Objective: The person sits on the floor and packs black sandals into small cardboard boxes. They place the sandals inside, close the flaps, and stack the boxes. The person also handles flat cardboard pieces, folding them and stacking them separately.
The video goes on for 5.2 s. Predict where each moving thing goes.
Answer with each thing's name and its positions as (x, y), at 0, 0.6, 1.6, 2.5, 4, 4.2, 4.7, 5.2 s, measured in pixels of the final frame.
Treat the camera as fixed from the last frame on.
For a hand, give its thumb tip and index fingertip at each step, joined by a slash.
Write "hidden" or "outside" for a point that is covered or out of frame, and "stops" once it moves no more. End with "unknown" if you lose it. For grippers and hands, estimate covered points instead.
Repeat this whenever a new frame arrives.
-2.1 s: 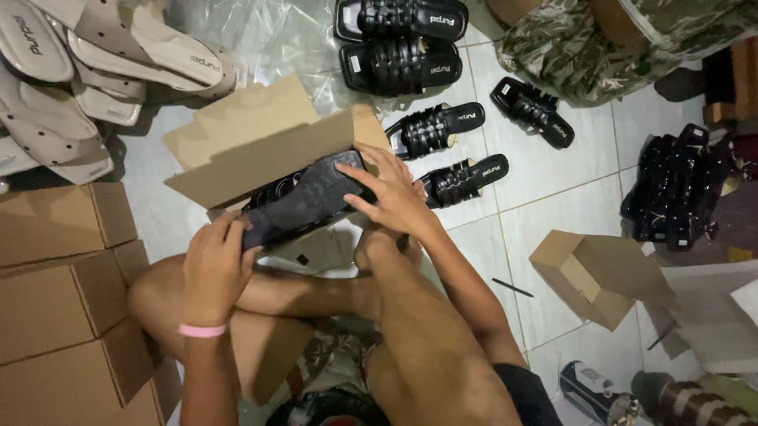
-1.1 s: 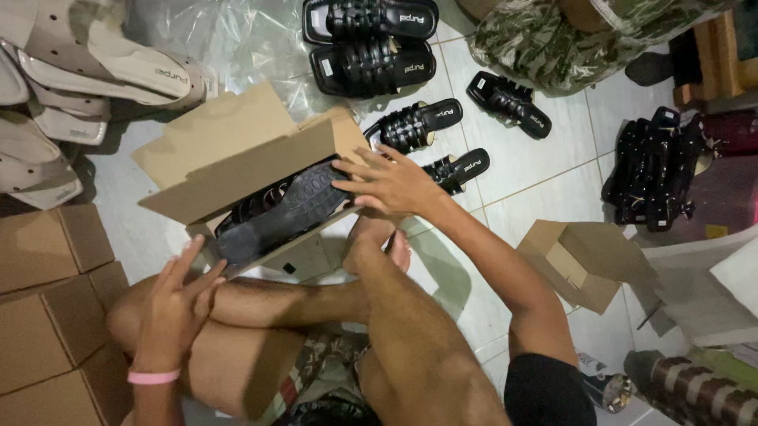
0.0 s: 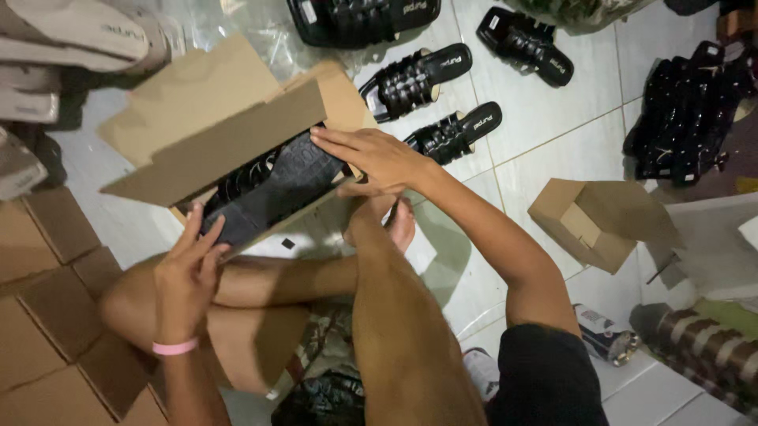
brown cardboard shoe box: (243, 168) (250, 173) (276, 181) (276, 181) outside (58, 417) outside outside
brown cardboard shoe box: hidden hidden (286, 121) (286, 121) (286, 121) (286, 121) (286, 121) (298, 135)
left hand: (222, 246)/(217, 218) (237, 238)/(210, 212) (232, 228)/(164, 223) (251, 235)/(258, 221) outside outside (81, 361)/(16, 372) (244, 212)/(248, 197)
right hand: (345, 194)/(317, 139) (328, 183)/(319, 151) (311, 214)/(255, 214) (338, 201)/(301, 196) (182, 378)/(140, 375) (201, 365)/(166, 364) (204, 329)/(167, 322) (263, 266)/(243, 247)

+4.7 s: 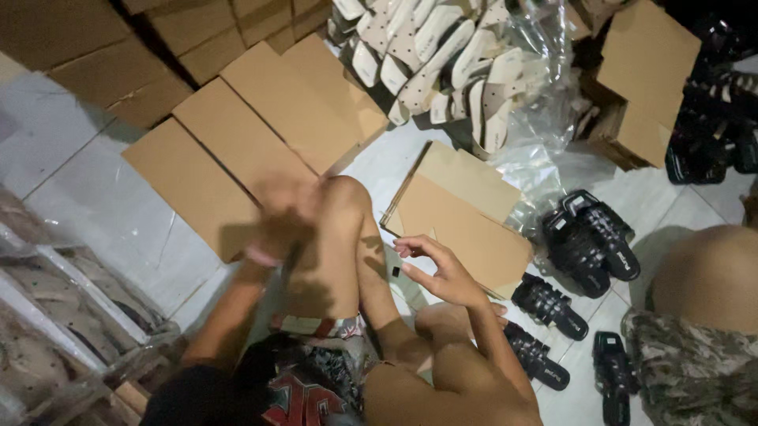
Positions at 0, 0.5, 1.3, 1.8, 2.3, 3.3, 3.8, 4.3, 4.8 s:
brown cardboard shoe box: (459, 234) (460, 245) (463, 248) (475, 254) (478, 243) (501, 247) (510, 242) (533, 233) (533, 233)
black strappy sandal: (533, 357) (533, 357) (533, 357) (533, 357) (533, 357) (533, 357) (533, 357) (533, 357) (541, 340)
left hand: (308, 199)/(299, 168) (420, 242)/(433, 240) (432, 221)/(440, 195) (453, 242)/(468, 240) (451, 239)/(463, 241) (465, 244)/(465, 232) (430, 177)/(436, 167) (409, 172)/(415, 175) (393, 173)/(397, 180)
right hand: (403, 270)/(397, 244) (440, 281)/(444, 261) (491, 269)/(501, 274) (512, 294)/(527, 297) (499, 290)/(510, 278) (511, 278)/(541, 267) (485, 297)/(505, 289) (529, 314)/(565, 323) (527, 315)/(552, 318)

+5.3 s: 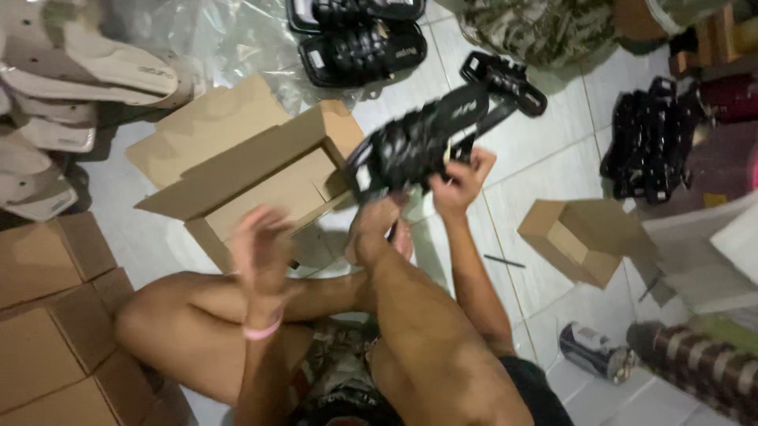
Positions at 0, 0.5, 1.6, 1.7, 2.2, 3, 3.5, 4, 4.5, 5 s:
brown cardboard shoe box: (255, 189) (255, 189) (255, 189) (255, 189) (255, 189) (255, 189) (265, 171) (278, 187) (281, 190) (289, 209)
black strappy sandal: (415, 142) (356, 166) (273, 202) (278, 201) (274, 189) (274, 189) (274, 189) (274, 189) hidden hidden
black strappy sandal: (468, 140) (410, 161) (416, 175) (416, 177) (420, 210) (381, 186) (308, 184) (302, 184) (289, 179) (289, 179)
left hand: (289, 235)/(263, 211) (321, 235)/(337, 211) (240, 228)/(222, 200) (249, 233)/(227, 196) (312, 214)/(321, 178) (341, 264)/(344, 202) (248, 227)/(245, 209) (248, 224)/(246, 210) (218, 261)/(196, 241) (221, 257)/(208, 228)
right hand: (434, 174)/(449, 173) (380, 201)/(394, 193) (437, 202)/(455, 198) (443, 197)/(461, 189) (425, 171)/(416, 152) (417, 179)/(381, 177) (354, 177)/(355, 145) (351, 189)/(341, 174) (469, 217)/(453, 186) (347, 207)/(341, 190)

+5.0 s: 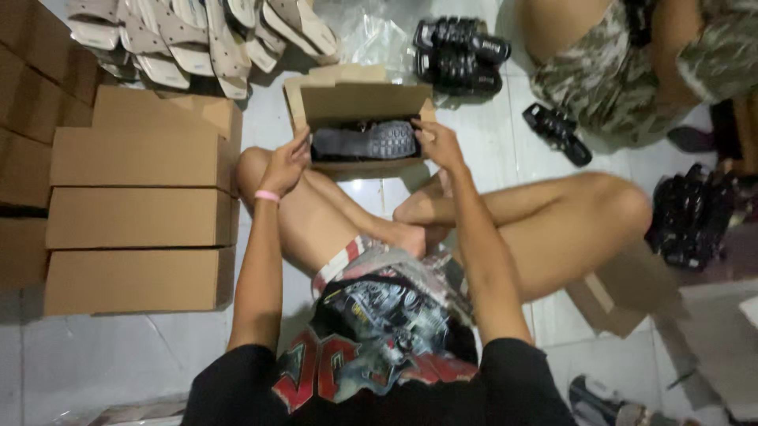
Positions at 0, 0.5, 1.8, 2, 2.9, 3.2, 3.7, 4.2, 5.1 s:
brown cardboard shoe box: (365, 130) (374, 125) (381, 130) (382, 130) (371, 124) (371, 120) (385, 129) (386, 127) (370, 130)
left hand: (305, 153)/(304, 127) (317, 158)/(326, 140) (339, 163)/(340, 151) (345, 159)/(338, 142) (345, 162)/(326, 119) (345, 159)/(323, 116) (349, 164)/(350, 138) (371, 165)/(373, 156) (349, 162)/(341, 150)
right hand: (412, 129)/(410, 115) (423, 154)/(419, 138) (418, 163)/(419, 128) (415, 156)/(418, 127) (354, 102)/(351, 58) (352, 93)/(345, 66) (409, 166)/(390, 147) (411, 167)/(395, 145) (411, 166)/(406, 110)

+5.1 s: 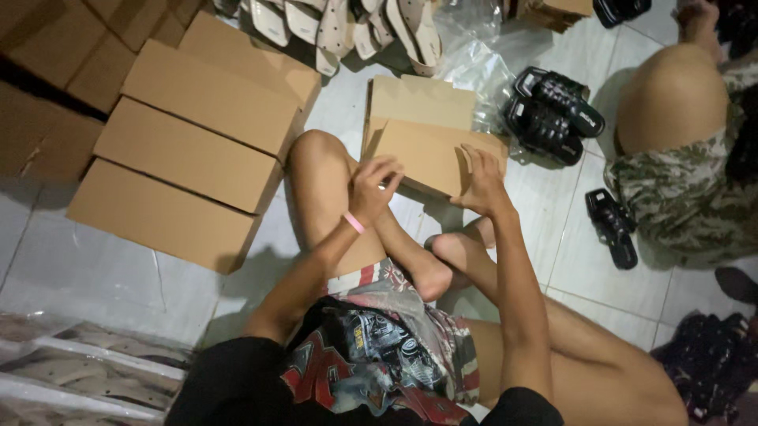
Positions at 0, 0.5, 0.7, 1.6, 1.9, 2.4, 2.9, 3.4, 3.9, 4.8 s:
brown cardboard shoe box: (429, 160) (283, 100) (198, 31) (143, 6) (155, 10) (224, 53) stops
brown cardboard shoe box: hidden (396, 133) (396, 133) (396, 133) (396, 133) (396, 133) (428, 133) (400, 141) (414, 141) (415, 147)
left hand: (394, 181)/(390, 168) (341, 117)/(291, 117) (287, 75)/(232, 69) (225, 106)/(179, 81) (225, 110)/(178, 82) (318, 148)/(332, 130) (381, 169)/(389, 157) (345, 120)/(337, 97) (372, 147)/(378, 130) (360, 148)/(371, 149)
right hand: (450, 203)/(464, 148) (392, 150)/(432, 107) (352, 98)/(360, 84) (239, 69)/(279, 64) (255, 77)/(272, 70) (400, 169)/(402, 162) (404, 185)/(412, 173) (408, 157)/(426, 161) (431, 155)/(443, 146) (427, 166)/(431, 157)

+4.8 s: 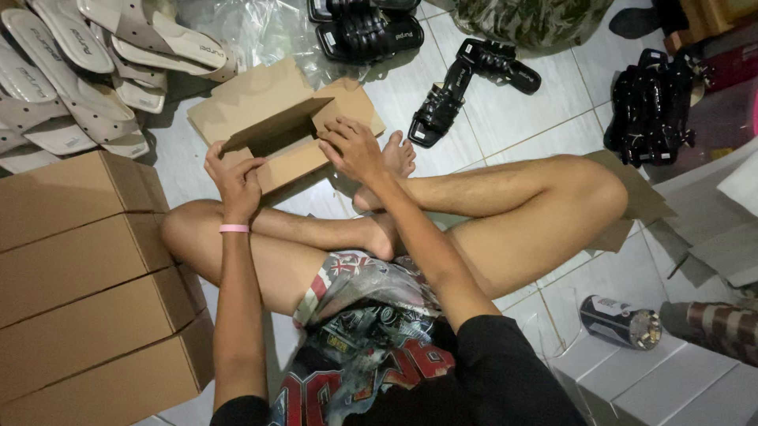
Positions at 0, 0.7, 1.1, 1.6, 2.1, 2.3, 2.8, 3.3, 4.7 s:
brown cardboard shoe box: (290, 144) (294, 141) (288, 148) (291, 151) (279, 165) (264, 142) (377, 63) hidden hidden
brown cardboard shoe box: hidden hidden hidden hidden hidden (349, 116) (349, 116) (311, 144) (327, 143)
left hand: (253, 171)/(263, 164) (262, 161)/(251, 161) (265, 165)/(250, 160) (222, 155)/(213, 147) (205, 166)/(204, 149) (197, 170)/(188, 157) (244, 186)/(251, 170) (290, 192)/(301, 181) (256, 174)/(238, 143)
right hand: (324, 146)/(322, 135) (321, 138)/(329, 117) (314, 143)/(315, 105) (357, 115)/(350, 116) (342, 136)/(334, 113) (327, 150)/(321, 134) (426, 143)/(428, 127) (550, 241)/(548, 236) (319, 158)/(334, 131)

